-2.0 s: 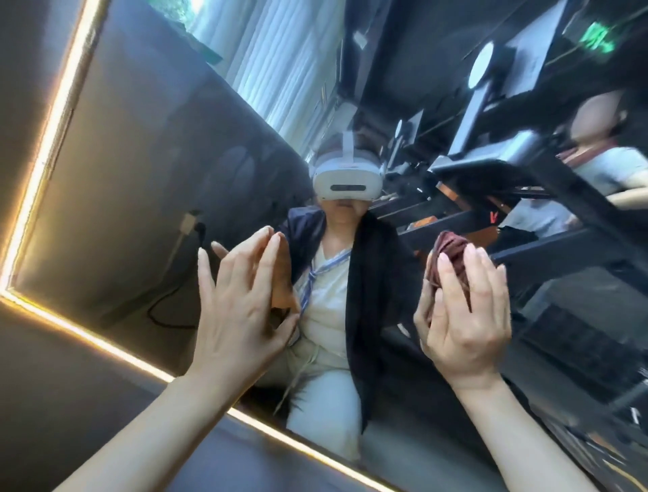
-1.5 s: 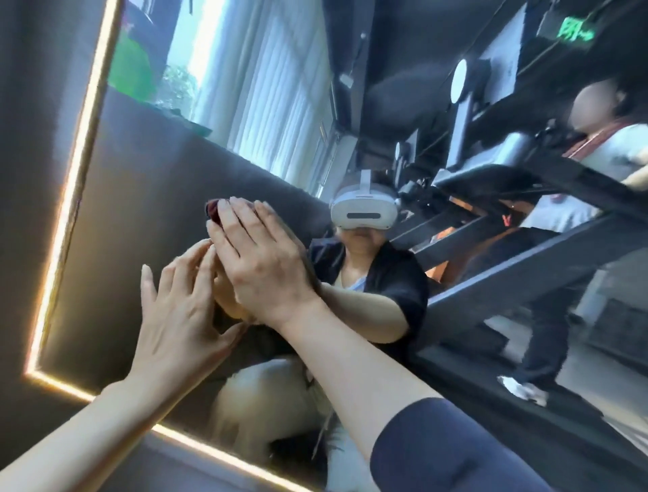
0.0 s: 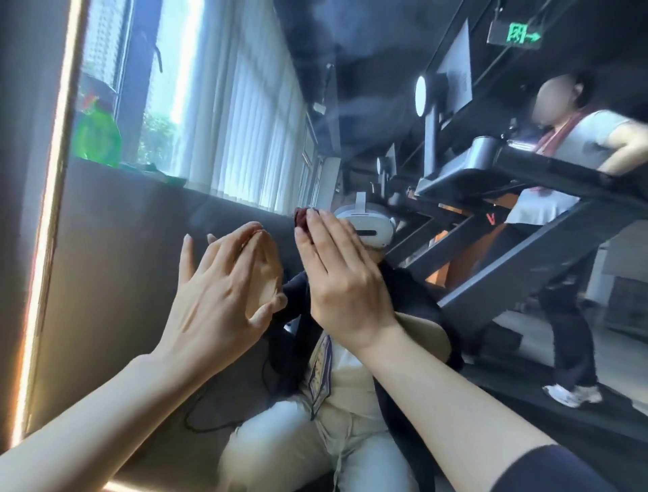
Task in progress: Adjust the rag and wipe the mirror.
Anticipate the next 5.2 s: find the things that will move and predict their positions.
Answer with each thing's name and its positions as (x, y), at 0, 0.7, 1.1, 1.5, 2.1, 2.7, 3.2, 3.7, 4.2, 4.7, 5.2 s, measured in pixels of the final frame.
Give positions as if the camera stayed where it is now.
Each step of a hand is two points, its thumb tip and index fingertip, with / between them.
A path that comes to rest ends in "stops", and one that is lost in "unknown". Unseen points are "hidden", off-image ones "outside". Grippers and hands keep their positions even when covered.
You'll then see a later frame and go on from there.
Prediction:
maroon rag: (309, 225) (492, 83) (645, 125) outside (474, 163) outside (541, 357) (606, 326) (464, 419) outside (373, 466)
left hand: (280, 300)/(262, 236) (455, 231)/(438, 160) (556, 258)/(529, 190) (545, 290)/(521, 225) (480, 319)/(432, 248) (506, 317)/(491, 249) (500, 403)/(487, 330) (511, 447)/(484, 357) (454, 410)/(448, 410) (475, 463)/(466, 466) (357, 442)/(351, 409)
right hand: (329, 251)/(309, 220) (493, 112)/(495, 74) outside/(646, 112) outside (488, 196)/(467, 159) outside (544, 384)/(538, 349) (600, 349)/(607, 313) (479, 375)/(467, 354) (461, 360)/(447, 346) (417, 382)/(399, 382)

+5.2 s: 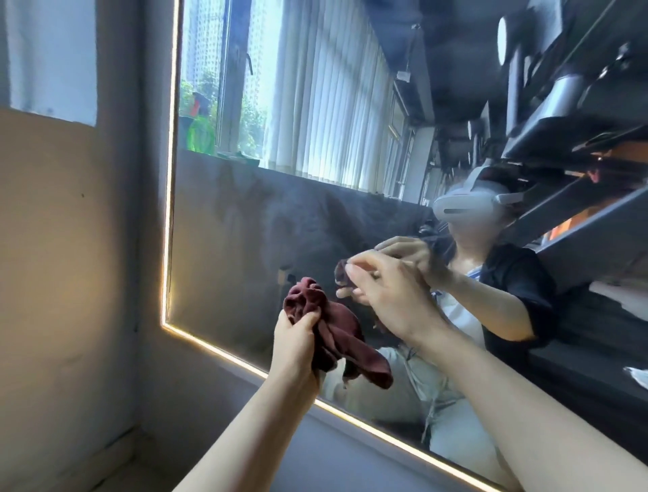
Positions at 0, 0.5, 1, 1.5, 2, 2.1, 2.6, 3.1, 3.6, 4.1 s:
maroon rag: (329, 330) (400, 172) (379, 158) (446, 145) (453, 288) (466, 232) (414, 241) (272, 246) (346, 225) (325, 175)
left hand: (318, 312)/(320, 296) (436, 180)/(417, 127) (407, 154)/(381, 112) (487, 154)/(478, 104) (481, 314)/(490, 275) (509, 246)/(513, 206) (451, 258)/(455, 217) (290, 238)/(274, 213) (371, 236)/(370, 201) (345, 170)/(325, 139)
right hand: (341, 267)/(340, 273) (510, 209)/(541, 166) (498, 226)/(534, 177) (551, 243)/(576, 194) (553, 246)/(578, 198) (552, 248)/(578, 199) (493, 251)/(497, 203) (396, 263)/(392, 224) (394, 263)/(397, 229) (392, 270)/(390, 227)

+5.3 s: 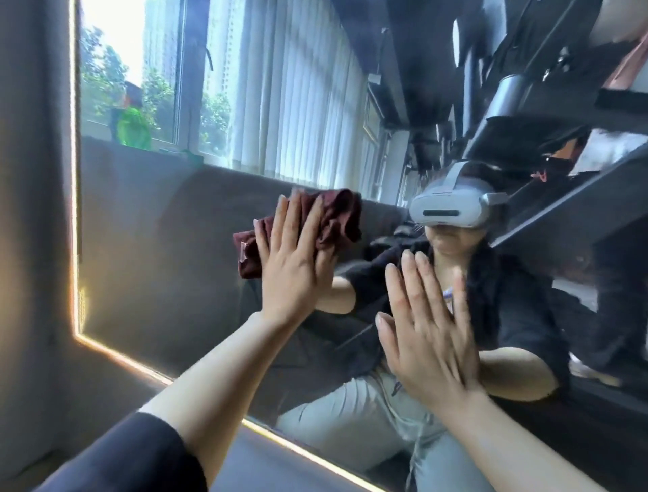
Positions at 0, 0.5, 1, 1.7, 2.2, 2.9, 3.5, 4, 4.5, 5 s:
maroon rag: (301, 229) (324, 273) (342, 387) (392, 342) (477, 367) (414, 235) (251, 353) (212, 236) (178, 225) (180, 324)
left hand: (323, 243)/(314, 198) (354, 282)/(341, 241) (364, 392)/(339, 355) (411, 354)/(401, 318) (444, 384)/(462, 360) (328, 415)/(321, 354) (244, 394)/(230, 360) (222, 385)/(209, 358) (223, 392)/(213, 361) (220, 431)/(227, 395)
right hand: (388, 307)/(404, 259) (386, 304)/(402, 261) (431, 412)/(436, 369) (464, 431)/(470, 386) (464, 391)/(462, 347) (406, 272)/(394, 238) (271, 362)/(255, 351) (229, 264)/(210, 243) (194, 253)/(172, 230) (205, 344)/(195, 332)

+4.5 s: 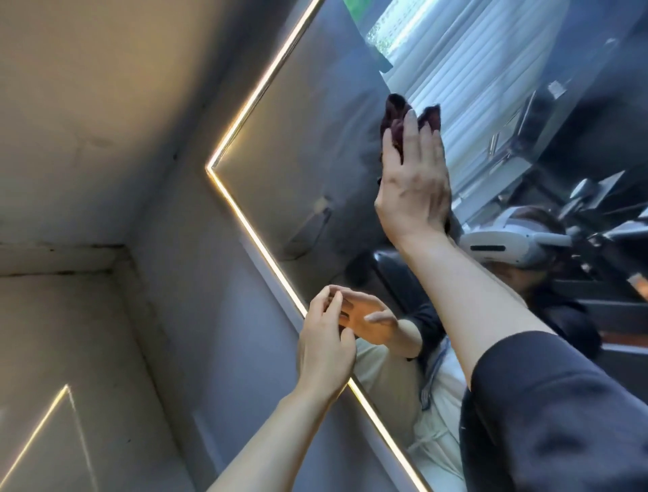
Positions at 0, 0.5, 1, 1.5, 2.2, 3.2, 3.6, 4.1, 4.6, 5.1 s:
maroon rag: (408, 132) (339, 231) (391, 371) (470, 453) outside (613, 337) outside outside outside outside
left hand: (342, 321)/(341, 284) (324, 354)/(338, 324) (349, 389)/(364, 346) (412, 481)/(440, 417) outside (505, 396)/(530, 347) outside outside outside outside
right hand: (400, 172)/(396, 132) (354, 267)/(342, 246) (417, 408)/(399, 387) outside/(474, 460) outside (618, 375)/(593, 328) outside outside outside outside

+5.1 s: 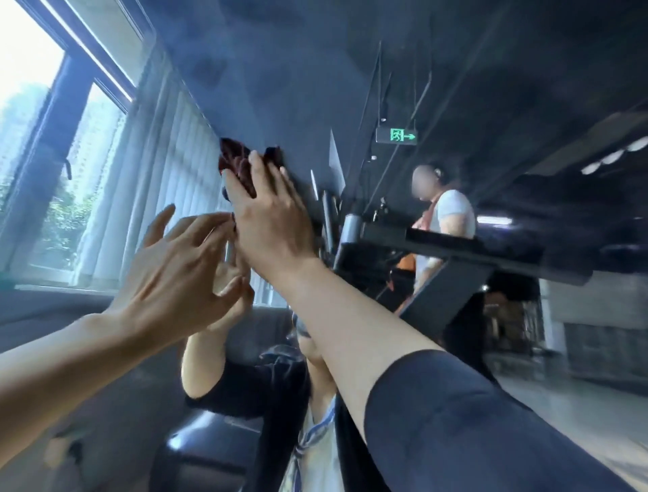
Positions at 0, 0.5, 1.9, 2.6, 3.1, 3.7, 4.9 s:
maroon rag: (248, 170) (493, 149) (425, 266) (515, 369) (583, 490) outside outside
left hand: (245, 278)/(230, 232) (416, 268)/(408, 228) (443, 377)/(405, 313) (513, 448)/(481, 369) outside/(516, 455) outside outside
right hand: (255, 204)/(239, 173) (482, 169)/(481, 136) (436, 307)/(415, 268) (538, 410)/(506, 371) outside/(581, 489) outside outside

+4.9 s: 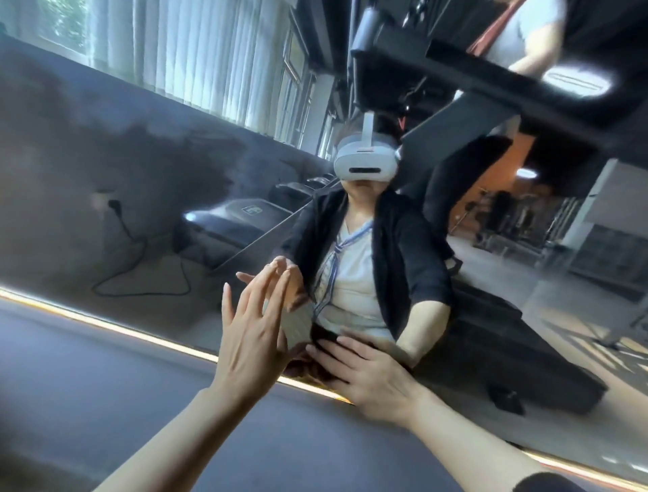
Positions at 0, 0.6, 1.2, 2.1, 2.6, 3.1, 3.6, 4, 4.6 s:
maroon rag: (322, 357) (258, 316) (263, 193) (221, 237) (230, 217) (190, 150) (222, 10) (416, 33) (549, 169)
left hand: (283, 333)/(287, 272) (209, 380)/(215, 319) (194, 362)/(184, 307) (199, 339)/(180, 298) (193, 248)/(174, 202) (178, 210)/(151, 164) (217, 170)/(221, 137) (253, 193)/(252, 151) (361, 241)/(354, 197)
right hand: (341, 367)/(323, 360) (275, 326)/(253, 313) (264, 214)/(246, 187) (230, 257)/(222, 241) (257, 234)/(232, 223) (201, 167)/(189, 153) (237, 37)/(218, 3) (393, 72)/(408, 24) (534, 190)/(549, 157)

